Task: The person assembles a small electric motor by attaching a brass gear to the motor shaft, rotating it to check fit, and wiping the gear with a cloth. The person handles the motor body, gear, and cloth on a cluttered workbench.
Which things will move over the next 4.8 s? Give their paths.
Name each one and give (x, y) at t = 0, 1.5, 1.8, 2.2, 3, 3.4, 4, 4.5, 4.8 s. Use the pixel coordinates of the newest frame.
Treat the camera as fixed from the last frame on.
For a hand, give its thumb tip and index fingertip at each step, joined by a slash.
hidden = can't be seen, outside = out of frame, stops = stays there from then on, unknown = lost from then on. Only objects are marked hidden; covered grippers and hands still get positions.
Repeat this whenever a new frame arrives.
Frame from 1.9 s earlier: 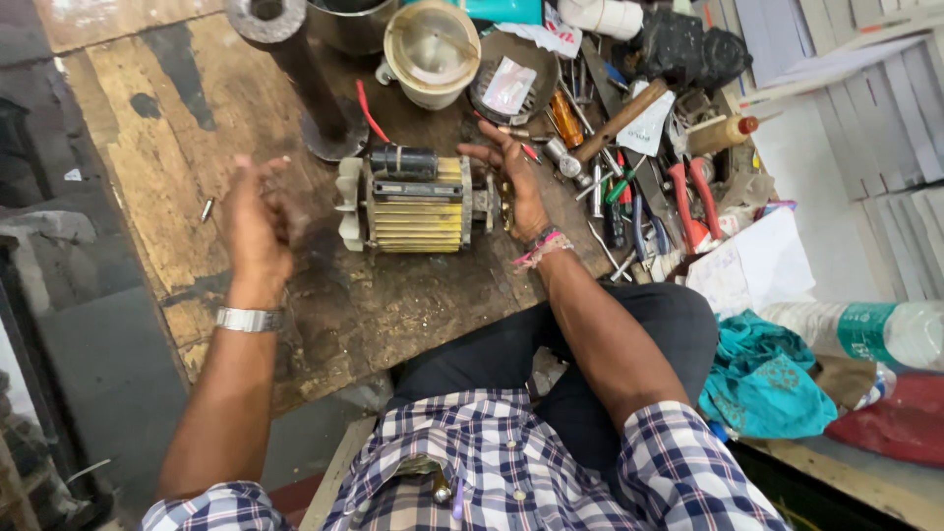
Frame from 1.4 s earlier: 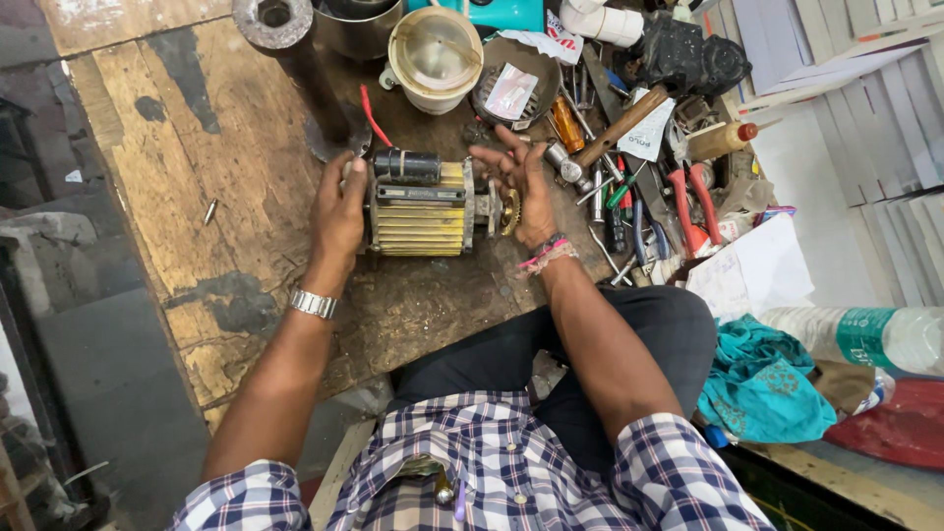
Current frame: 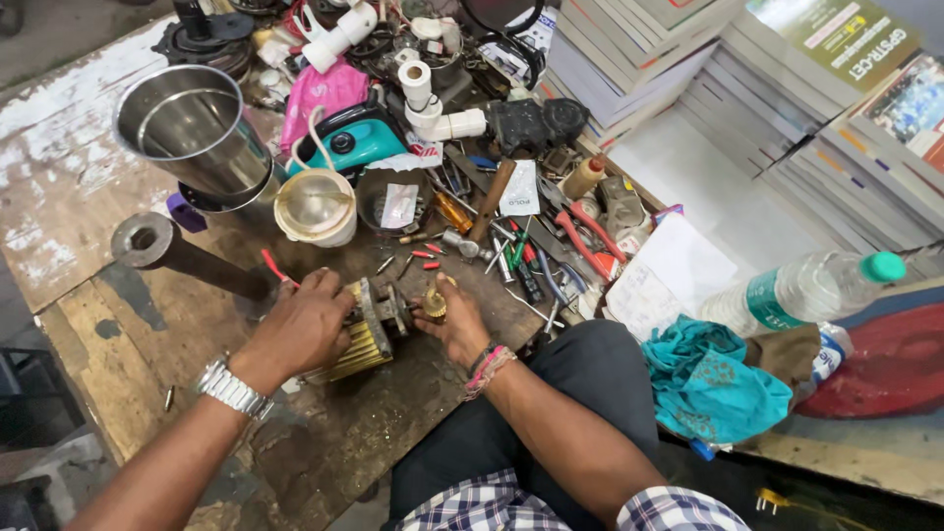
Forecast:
yellow finned electric motor: (348, 330) (343, 341) (338, 342) (337, 346) (330, 357) (339, 361) (342, 358) (341, 364) (327, 361)
round brass gear: (432, 302) (419, 266) (363, 285) (321, 336) stops
left hand: (341, 336)/(347, 297) (308, 387)/(272, 340) (357, 360)/(286, 301) (360, 360)/(293, 299) (354, 369)/(304, 307) (332, 365)/(312, 310) (310, 308)/(286, 261) (406, 347)/(405, 283) (365, 310)/(346, 227)
right hand: (441, 272)/(427, 283) (448, 244)/(412, 245) (384, 304)/(370, 247) (348, 369)/(296, 303) (355, 364)/(316, 296) (349, 370)/(319, 296) (381, 329)/(380, 256) (416, 293)/(419, 236) (430, 260)/(436, 211)

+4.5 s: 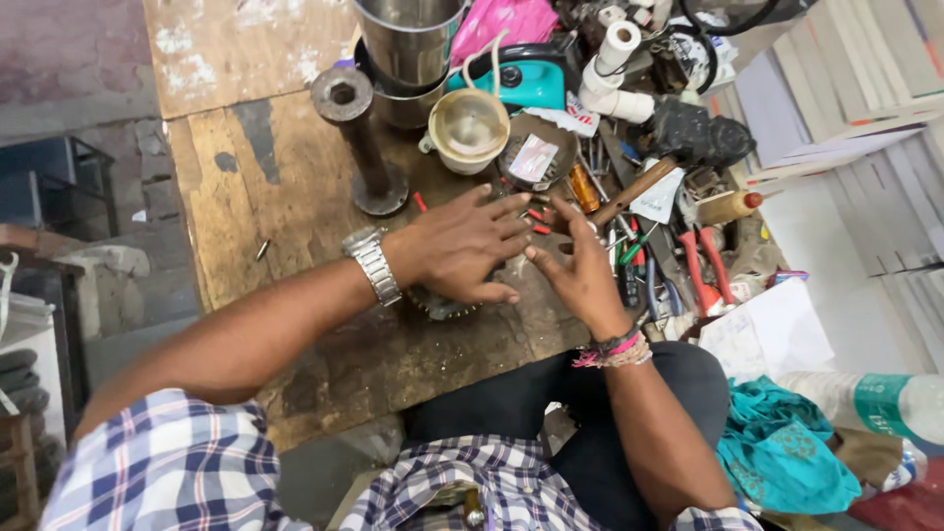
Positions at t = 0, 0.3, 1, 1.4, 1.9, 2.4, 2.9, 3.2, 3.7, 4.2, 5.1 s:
yellow finned electric motor: (447, 289) (447, 282) (432, 285) (457, 273) (513, 266) (506, 266) (468, 258) stops
round brass gear: (455, 258) (455, 258) hidden hidden hidden (571, 259) (541, 280) stops
left hand: (513, 299)/(528, 239) (498, 250)/(521, 165) (379, 289)/(375, 268) (416, 273)/(412, 250) (501, 253)/(507, 241) (500, 253)/(503, 242) (447, 196)/(436, 188) (418, 176)/(432, 199) (415, 210)/(434, 208) (406, 198)/(425, 186) (384, 252)/(397, 226)
right hand: (529, 252)/(556, 200) (559, 227)/(584, 184) (368, 287)/(355, 242) (429, 223)/(434, 185) (597, 197)/(555, 188) (572, 185)/(532, 180) (576, 219)/(525, 212) (585, 240)/(543, 209) (557, 223)/(534, 213) (577, 216)/(533, 212) (556, 206)/(522, 224)

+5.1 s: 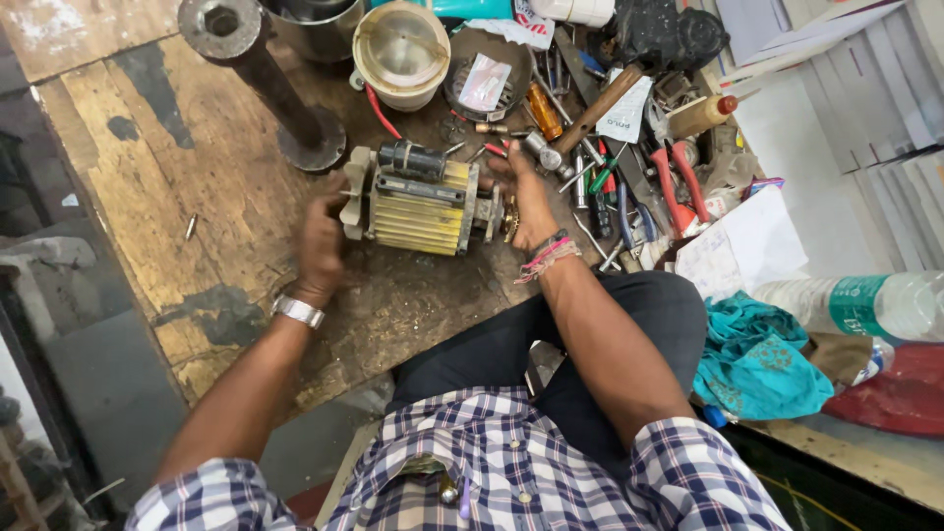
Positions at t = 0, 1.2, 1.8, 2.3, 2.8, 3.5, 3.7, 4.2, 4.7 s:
round brass gear: (510, 220) (514, 215) (512, 219) (513, 216) (510, 217) (517, 219) (518, 217) (517, 222) (526, 127)
left hand: (327, 209)/(339, 177) (370, 95)/(393, 124) (371, 132)/(398, 144) (363, 147)/(383, 129) (348, 93)/(375, 121) (361, 147)/(385, 133) (361, 142)/(383, 125) (363, 142)/(382, 123) (501, 179)/(485, 90)
right hand: (514, 133)/(480, 158) (559, 168)/(510, 124) (557, 153)/(511, 121) (548, 125)/(489, 144) (534, 182)/(505, 133) (513, 130)/(483, 162) (540, 127)/(489, 157) (526, 189)/(507, 197) (566, 104)/(523, 101)

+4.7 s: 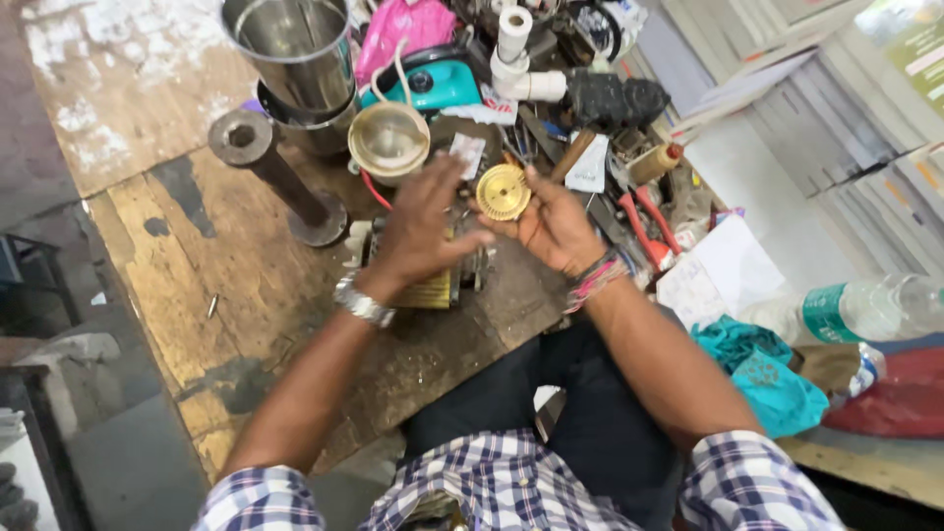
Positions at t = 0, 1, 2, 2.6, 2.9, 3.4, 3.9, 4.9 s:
left hand: (484, 238)/(461, 166) (493, 232)/(478, 177) (482, 226)/(486, 170) (483, 225)/(491, 171) (486, 228)/(496, 175) (489, 228)/(495, 174) stops
right hand: (535, 169)/(498, 170) (518, 187)/(491, 193) (516, 198)/(491, 183) (524, 195)/(497, 183) (531, 190)/(507, 179) (529, 189)/(504, 180) (524, 191)/(501, 178) (518, 199)/(501, 175)

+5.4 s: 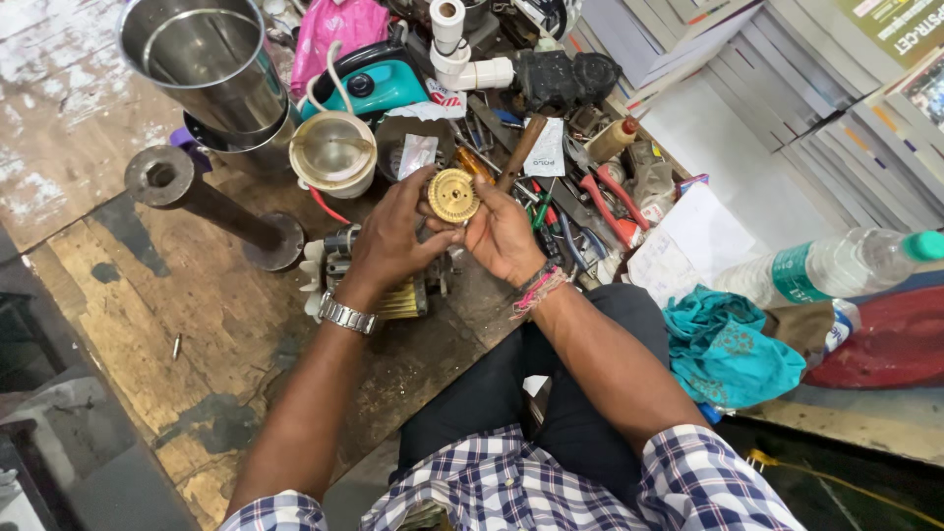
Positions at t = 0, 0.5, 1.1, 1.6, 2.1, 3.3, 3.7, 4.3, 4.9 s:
round brass gear: (453, 196) (408, 191) (394, 185) (394, 180) (391, 185) (395, 187) (396, 189) (392, 188) (401, 190)
teal cloth: (729, 351) (729, 351) (740, 351) (604, 267) (498, 248) (480, 267) stops
left hand: (459, 241)/(433, 167) (416, 215)/(396, 157) (394, 203)/(379, 147) (382, 200)/(394, 139) (380, 201)/(390, 146) (381, 204)/(396, 150) (384, 203)/(400, 154) (385, 199)/(400, 152) (395, 202)/(408, 156)
right hand: (483, 179)/(446, 184) (441, 203)/(411, 215) (683, 353)/(680, 320) (588, 201)/(593, 173) (523, 193)/(525, 145) (432, 193)/(426, 175) (424, 199)/(416, 186) (414, 206)/(410, 187) (430, 199)/(424, 189)

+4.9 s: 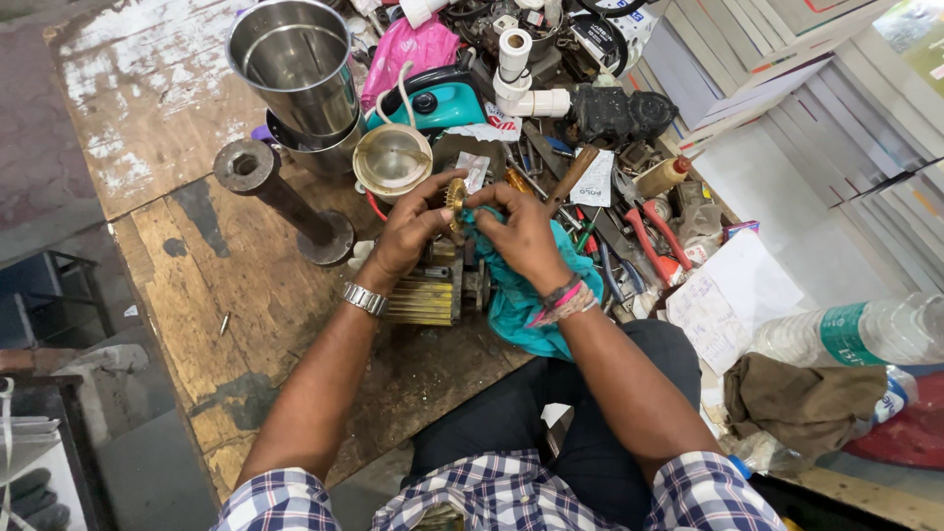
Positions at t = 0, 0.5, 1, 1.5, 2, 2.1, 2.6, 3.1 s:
round brass gear: (456, 205) (457, 208) (456, 208) (461, 211) (463, 221) (470, 211) (468, 214) (431, 193)
left hand: (449, 215)/(466, 174) (450, 213)/(463, 175) (452, 218)/(464, 176) (453, 217)/(468, 182) (461, 212)/(482, 196) (466, 229)/(479, 188) (465, 222)/(480, 197) (401, 170)/(459, 167)
right hand: (480, 216)/(476, 206) (474, 219)/(468, 205) (479, 218)/(468, 203) (487, 222)/(475, 208) (484, 235)/(500, 239) (488, 222)/(512, 216) (485, 226)/(506, 223) (518, 260)/(512, 249)

